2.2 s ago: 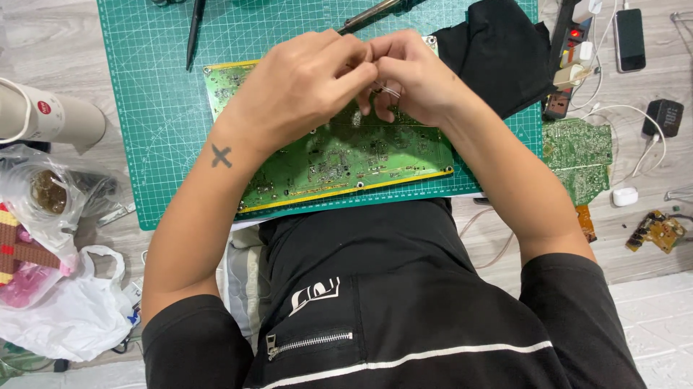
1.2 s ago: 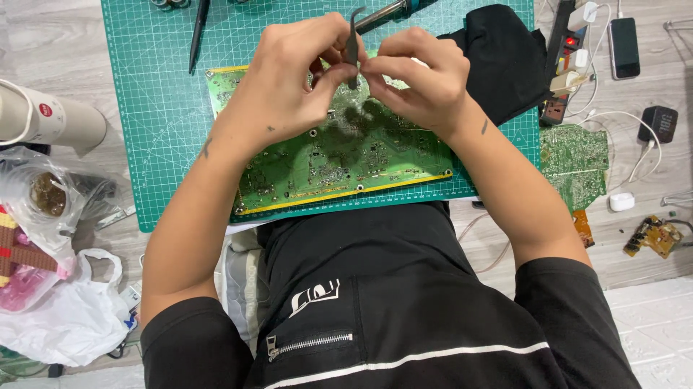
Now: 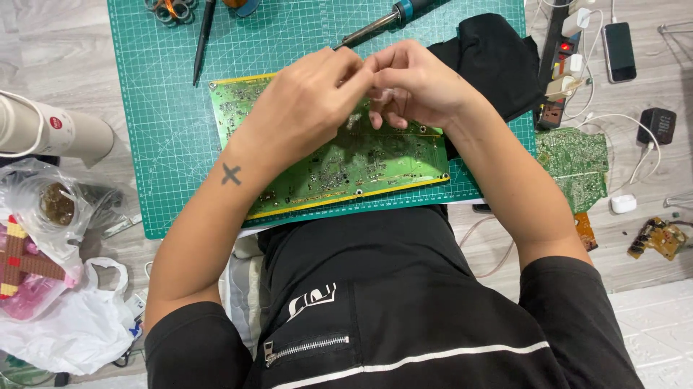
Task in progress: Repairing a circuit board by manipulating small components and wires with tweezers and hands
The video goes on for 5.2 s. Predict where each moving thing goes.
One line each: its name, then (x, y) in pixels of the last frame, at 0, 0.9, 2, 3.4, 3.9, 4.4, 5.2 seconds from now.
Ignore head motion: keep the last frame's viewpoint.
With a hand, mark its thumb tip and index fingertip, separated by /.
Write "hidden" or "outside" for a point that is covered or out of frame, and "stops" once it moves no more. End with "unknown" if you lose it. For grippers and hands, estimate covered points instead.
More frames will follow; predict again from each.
curved metal tweezers: hidden (340, 46) (340, 40) (343, 59) (340, 70) (338, 79) (337, 56)
left hand: (357, 80)/(363, 70) (341, 71)/(332, 67) (346, 60)/(348, 48) (339, 68)/(337, 38) unknown
right hand: (365, 85)/(367, 91) (364, 67)/(367, 63) (360, 68)/(357, 67) (357, 77)/(353, 83) (357, 90)/(354, 94) (358, 88)/(350, 92) (354, 79)/(351, 82)

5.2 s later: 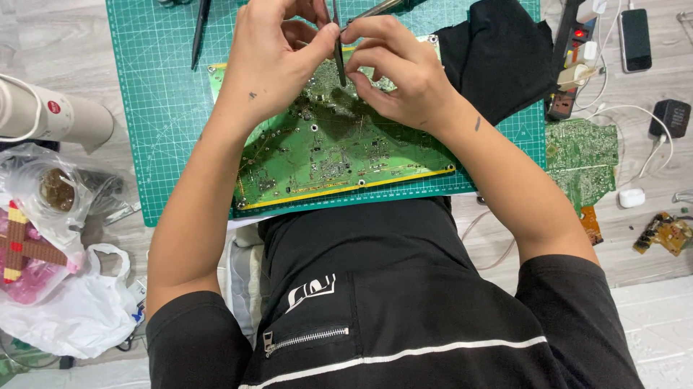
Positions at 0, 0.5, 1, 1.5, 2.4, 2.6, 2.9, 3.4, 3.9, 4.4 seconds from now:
curved metal tweezers: (338, 41) (339, 33) (342, 30) (339, 31) (339, 38) (333, 35) (334, 36) (341, 26) (359, 27) (332, 6)
left hand: (333, 27)/(322, 22) (335, 23)/(323, 21) (338, 17)/(331, 16) (335, 15)/(324, 11) (347, 30)/(334, 40) (343, 27)/(333, 37) (344, 31)/(331, 42) (352, 34)/(347, 40) (385, 61)/(375, 37) (348, 25)/(352, 23)
right hand: (356, 66)/(353, 69) (356, 64)/(351, 66) (356, 67)/(354, 64) (345, 86)/(354, 60) (343, 92)/(357, 71) (342, 97)/(353, 68) (356, 68)/(358, 66) (352, 64)/(360, 58) (365, 58)/(374, 54) (368, 51)/(364, 38)

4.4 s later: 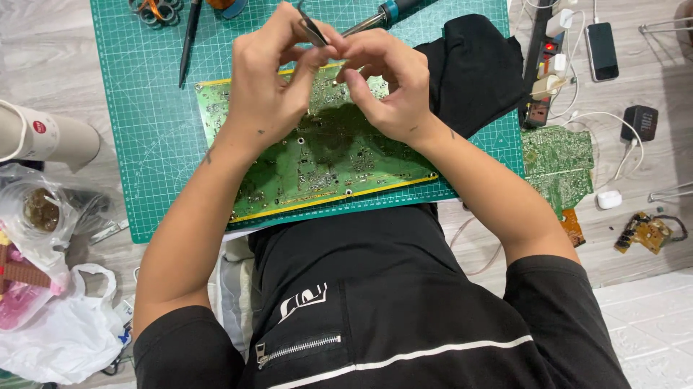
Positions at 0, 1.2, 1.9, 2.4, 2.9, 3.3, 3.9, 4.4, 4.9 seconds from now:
curved metal tweezers: (312, 28) (351, 53) (352, 70) (371, 101) (342, 37) (343, 30) (335, 47) stops
left hand: (327, 45)/(331, 43) (342, 60)/(333, 67) (330, 60)/(330, 72) (335, 72)/(338, 84) (334, 57)/(320, 67) (341, 63)/(326, 70) (333, 73)/(333, 72) stops
right hand: (348, 68)/(344, 56) (349, 73)/(358, 77) (346, 72)/(356, 73) (356, 91)/(343, 89) (340, 71)/(344, 70) (343, 75)/(352, 78) (342, 78)/(346, 83) stops

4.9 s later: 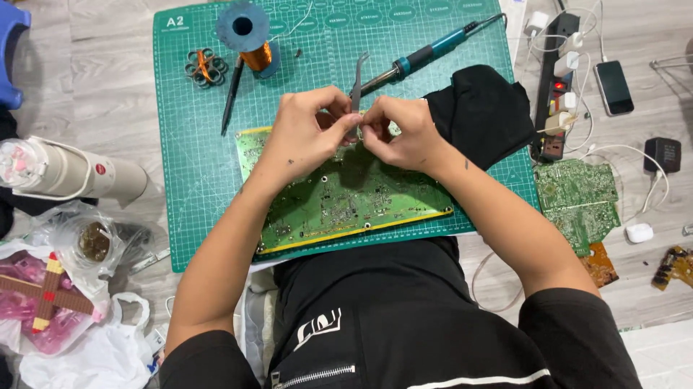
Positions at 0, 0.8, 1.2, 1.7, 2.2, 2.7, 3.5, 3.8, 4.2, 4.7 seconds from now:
curved metal tweezers: (356, 97) (385, 153) (367, 117) (351, 93) (354, 93) (351, 95) (358, 100) (364, 101) (383, 138) (364, 101)
thin copper wire: (361, 123) hidden hidden (360, 116) (361, 121) (361, 119) (364, 125) (370, 124) (376, 123) (369, 117)
left hand: (353, 119)/(353, 118) (368, 125)/(371, 131) (355, 114)/(351, 120) (362, 111)/(349, 122) (364, 115)/(353, 125) (358, 113)/(346, 126) (363, 120)/(353, 131) (367, 119)/(361, 121) (363, 118)/(363, 129) (367, 119)/(355, 120)
right hand: (362, 125)/(363, 126) (377, 136)/(372, 138) (360, 115)/(367, 115) (364, 112)/(368, 117) (360, 120)/(377, 120) (363, 121)/(380, 122) (365, 125)/(380, 122) (365, 121)/(395, 107) (366, 113)/(384, 92) (371, 115)/(394, 89)

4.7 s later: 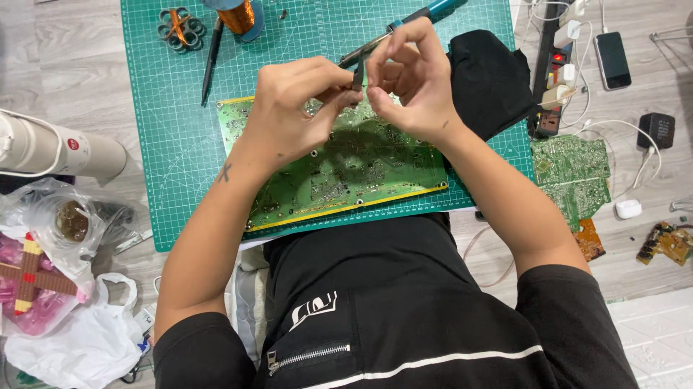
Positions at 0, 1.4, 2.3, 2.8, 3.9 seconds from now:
curved metal tweezers: (360, 71) (354, 66) (352, 73) (353, 76) (369, 87)
left hand: (363, 91)/(350, 92) (360, 91)/(349, 102) (362, 92)/(351, 106) (362, 95)/(349, 109) (351, 93)/(357, 94)
right hand: (366, 87)/(392, 57) (361, 97)/(374, 84) (361, 101)/(375, 99) (360, 102)/(377, 102) (354, 96)/(375, 52)

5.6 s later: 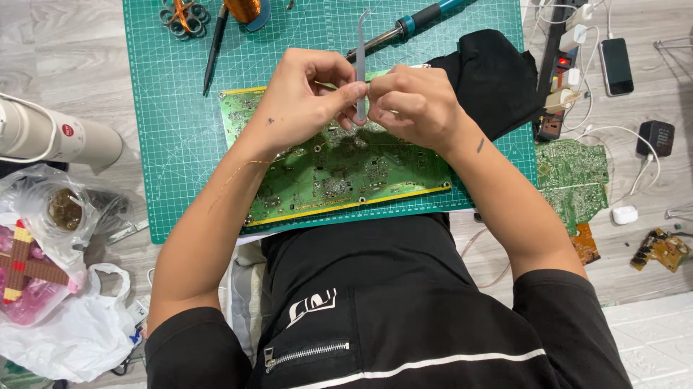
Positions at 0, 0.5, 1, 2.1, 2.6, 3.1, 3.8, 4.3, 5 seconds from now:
curved metal tweezers: (361, 69) (365, 67) (384, 78) (377, 62) (377, 63) (384, 83) (391, 108) (358, 49) (363, 51)
thin copper wire: (365, 89) (370, 94) (376, 88) (378, 84) (378, 85) (379, 89) (380, 97) (365, 81) (367, 82)
left hand: (369, 87)/(356, 101) (370, 90)/(361, 101) (372, 90)/(373, 78) (374, 83)/(364, 85) (372, 83)/(365, 81) (371, 81)/(371, 85) (367, 87)/(367, 90) (362, 71)/(360, 82) (363, 77)/(350, 87)
right hand: (371, 95)/(384, 101) (370, 99)/(402, 97) (374, 88)/(407, 56) (376, 84)/(394, 60) (373, 84)/(393, 61) (371, 79)/(390, 52) (368, 93)/(379, 62) (366, 81)/(371, 75) (368, 80)/(374, 84)

